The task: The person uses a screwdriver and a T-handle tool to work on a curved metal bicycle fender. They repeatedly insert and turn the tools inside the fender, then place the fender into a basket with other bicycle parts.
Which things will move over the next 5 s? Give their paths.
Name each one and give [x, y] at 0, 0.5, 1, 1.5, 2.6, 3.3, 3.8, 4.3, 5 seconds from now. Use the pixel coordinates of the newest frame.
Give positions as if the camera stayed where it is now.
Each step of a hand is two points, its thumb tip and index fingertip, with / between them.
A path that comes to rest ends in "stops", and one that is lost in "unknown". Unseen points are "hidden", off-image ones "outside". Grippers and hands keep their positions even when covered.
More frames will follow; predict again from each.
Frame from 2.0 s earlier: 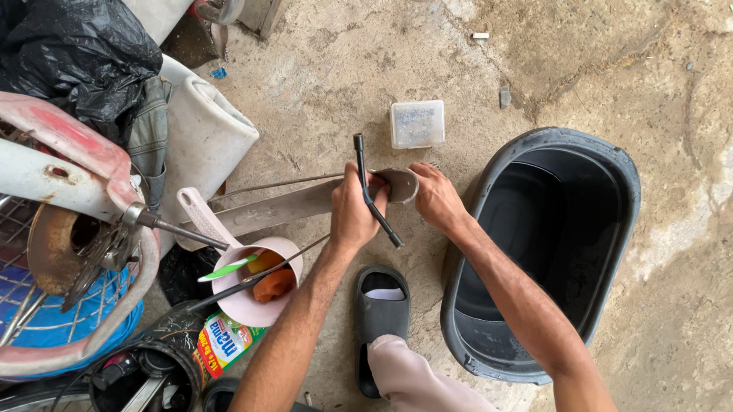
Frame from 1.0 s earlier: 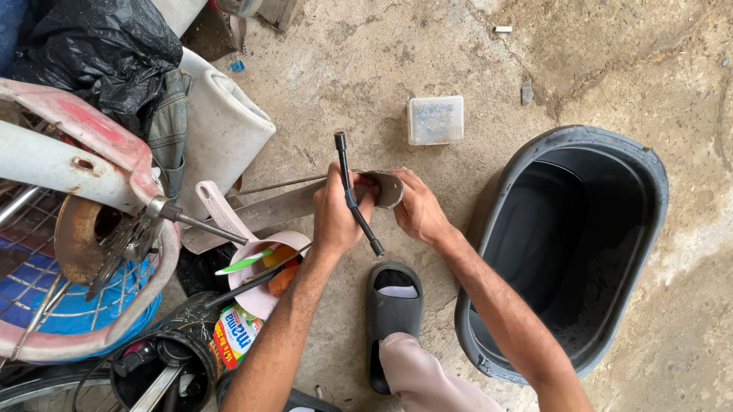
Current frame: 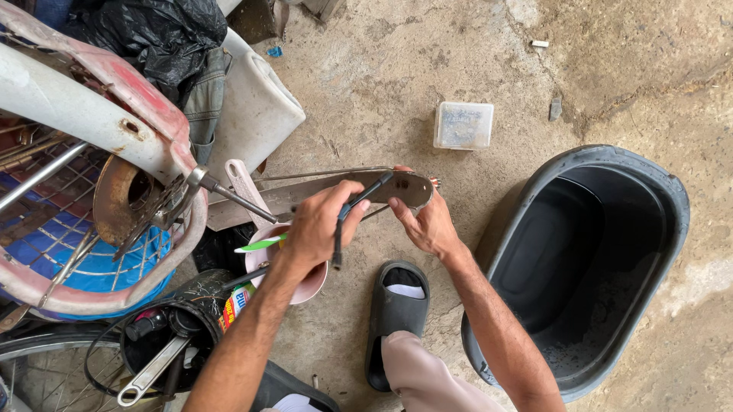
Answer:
short rusty white bicycle fender: [307, 192] [293, 199] [293, 201] [290, 199] [336, 202] [344, 200] [282, 204] [280, 206] [274, 204]
black Y-shaped socket wrench: [346, 209] [347, 208] [357, 198] [353, 201] [329, 176] [327, 194] [328, 198] [322, 195] [314, 192]
screwdriver with dotted grip: hidden hidden hidden hidden [450, 183] [443, 187] [457, 181] [465, 171] [457, 182]
left hand: [364, 204]/[362, 196] [374, 210]/[370, 197] [379, 197]/[378, 195] [384, 204]/[373, 200] [360, 179]/[359, 173] [359, 192]/[357, 187] [363, 195]/[361, 197] [359, 192]/[356, 195] [351, 190]/[351, 192]
right hand: [391, 203]/[398, 173] [390, 204]/[396, 174] [392, 203]/[395, 174] [429, 196]/[412, 178] [418, 187]/[399, 173] [417, 196]/[407, 192] [419, 188]/[429, 180] [426, 180]/[424, 172] [419, 191]/[410, 185]

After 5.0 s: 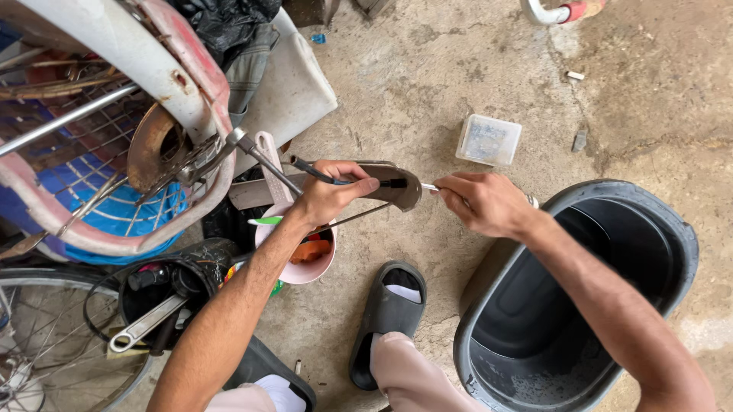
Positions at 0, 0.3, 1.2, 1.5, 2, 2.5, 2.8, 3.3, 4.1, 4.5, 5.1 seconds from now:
short rusty white bicycle fender: [298, 185] [298, 187] [300, 191] [301, 192] [302, 185] [300, 187] [300, 186] [303, 188] [299, 193] [319, 188] [320, 190]
black Y-shaped socket wrench: [339, 181] [338, 188] [339, 191] [341, 189] [336, 185] [336, 188] [338, 188] [339, 188] [341, 201] [344, 206] [349, 214]
screwdriver with dotted grip: [481, 195] [482, 210] [484, 216] [478, 204] [484, 193] [476, 199] [487, 189] [479, 201] [475, 210] [491, 205] [480, 213]
left hand: [376, 185]/[374, 187] [376, 195]/[374, 195] [375, 197]/[374, 199] [376, 197]/[374, 200] [373, 189]/[374, 193] [374, 191]/[373, 195] [377, 192]/[376, 197] [376, 196]/[374, 200] [377, 207]/[374, 211] [380, 204]/[379, 216] [384, 215]/[381, 222]
right hand: [442, 197]/[433, 190] [445, 202]/[428, 209] [447, 206]/[434, 210] [443, 206]/[419, 196] [454, 196]/[437, 177] [443, 204]/[424, 186] [452, 194]/[428, 179] [442, 209]/[423, 196] [434, 217]/[420, 211] [459, 214]/[432, 194] [447, 217]/[429, 206]

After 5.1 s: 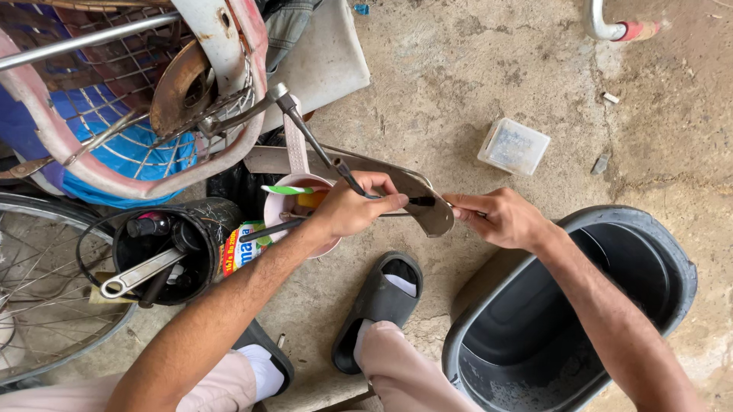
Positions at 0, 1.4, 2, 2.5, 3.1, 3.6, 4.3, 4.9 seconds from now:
short rusty white bicycle fender: [341, 165] [344, 164] [348, 159] [359, 156] [423, 138] [490, 114] [517, 83] [542, 86]
black Y-shaped socket wrench: [366, 195] [365, 185] [363, 186] [367, 198] [396, 217] [412, 196] [397, 179] [401, 184]
screwdriver with dotted grip: [495, 217] [513, 209] [506, 207] [480, 235] [498, 184] [577, 158] [589, 143] [622, 153]
left hand: [403, 202]/[397, 209] [402, 193]/[393, 199] [402, 188]/[396, 194] [398, 204]/[389, 189] [413, 227]/[409, 190] [406, 200]/[436, 173] [408, 191]/[409, 164] [464, 174]/[451, 70]
right hand: [460, 216]/[443, 202] [480, 201]/[460, 196] [474, 194]/[460, 182] [424, 214]/[444, 155] [506, 132]/[500, 135] [588, 110]/[575, 120] [622, 100]/[606, 101] [662, 99]/[639, 102]

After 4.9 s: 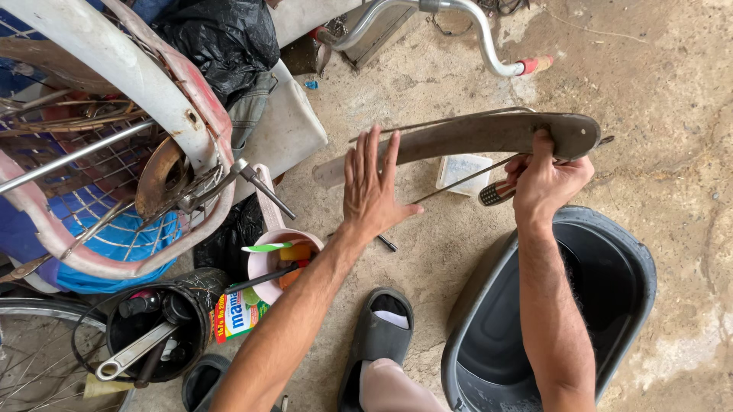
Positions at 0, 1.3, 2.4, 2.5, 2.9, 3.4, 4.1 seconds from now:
short rusty white bicycle fender: [458, 135] [383, 169] hidden hidden outside [253, 143] [342, 106]
screwdriver with dotted grip: [533, 175] [485, 277] [339, 343] [337, 314] [316, 301] [395, 174] [414, 168]
left hand: [422, 214]/[387, 134] [345, 341]/[402, 165] [283, 336]/[261, 204] [272, 356]/[254, 205] [289, 299]/[264, 166] [279, 228]/[267, 194] [323, 208]/[317, 190]
right hand: [545, 131]/[532, 136] [409, 256]/[418, 200] [197, 337]/[225, 217] [207, 303]/[252, 229] [178, 293]/[235, 213] [297, 151]/[348, 106] [346, 147]/[385, 93]

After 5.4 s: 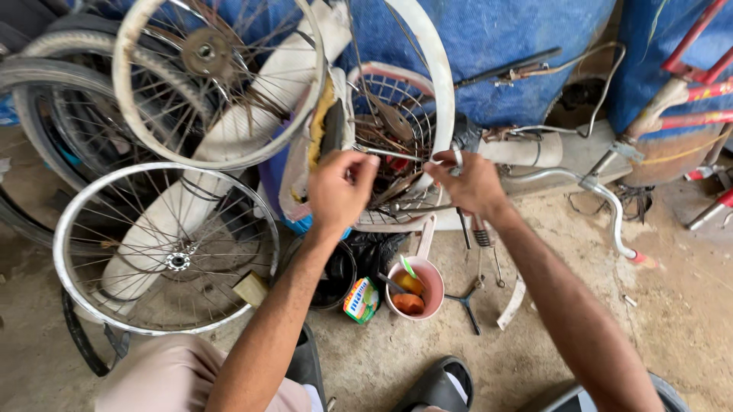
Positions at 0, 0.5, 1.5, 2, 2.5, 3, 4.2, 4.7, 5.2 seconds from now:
long white bicycle fender with wire stays: [435, 57] [435, 57] [435, 57] [435, 57] [448, 55] [441, 37] [591, 22] outside [701, 86]
screwdriver with dotted grip: [474, 212] [401, 189] [387, 177] [436, 178] [466, 173] [461, 171] [534, 196] [657, 217] [692, 256]
torn bicycle saddle with exposed yellow foam: [321, 132] [337, 146] [339, 141] [343, 141] [340, 126] [331, 121] [329, 129] [340, 149] [340, 149]
left hand: [374, 159]/[367, 159] [327, 167]/[298, 169] [273, 151]/[283, 152] [331, 155]/[304, 152] [361, 161]/[333, 127] [351, 173]/[351, 124] [383, 170]/[368, 134] [457, 92]/[408, 41] [512, 108]/[488, 51]
right hand: [427, 168]/[438, 158] [349, 149]/[382, 134] [367, 143]/[373, 146] [417, 132]/[423, 139] [437, 131]/[453, 133] [441, 130]/[450, 133] [526, 131]/[539, 131] [642, 161]/[647, 156] [661, 216]/[655, 197]

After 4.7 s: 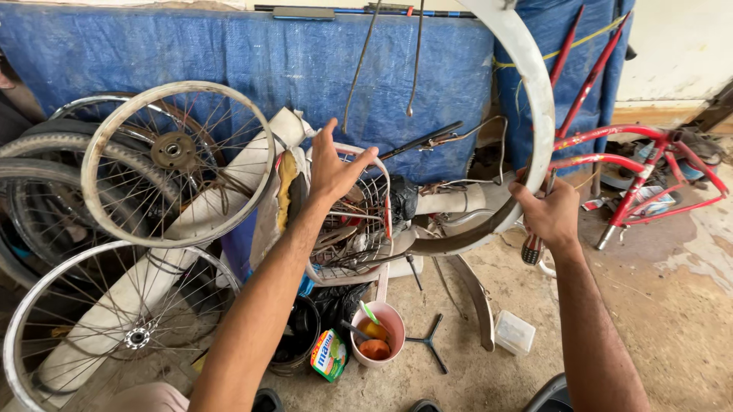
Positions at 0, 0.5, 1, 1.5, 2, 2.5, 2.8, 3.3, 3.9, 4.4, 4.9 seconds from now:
long white bicycle fender with wire stays: [541, 97] [532, 132] [510, 177] [507, 207] [527, 239] [506, 246] [481, 246] [461, 238] [422, 218] [392, 224] [389, 227]
screwdriver with dotted grip: [538, 227] [573, 252] [554, 274] [554, 291] [588, 270] [553, 273] [537, 302] [505, 306] [483, 285] [465, 287] [409, 322]
left hand: [374, 154]/[331, 121] [416, 161]/[394, 122] [401, 178]/[388, 146] [413, 195]/[422, 192] [363, 201]/[400, 223] [361, 207]/[384, 223] [370, 214]/[388, 221] [365, 207]/[382, 212] [352, 220]/[364, 217] [336, 227]/[344, 224] [326, 231]/[335, 230]
right hand: [515, 186]/[520, 183] [544, 226]/[538, 212] [532, 259]/[519, 247] [518, 256]/[517, 260] [539, 271]/[559, 281] [511, 268]/[525, 270] [495, 286]/[512, 296] [468, 276]/[480, 287] [449, 266]/[455, 268] [452, 247]/[452, 269] [401, 286]/[399, 307]

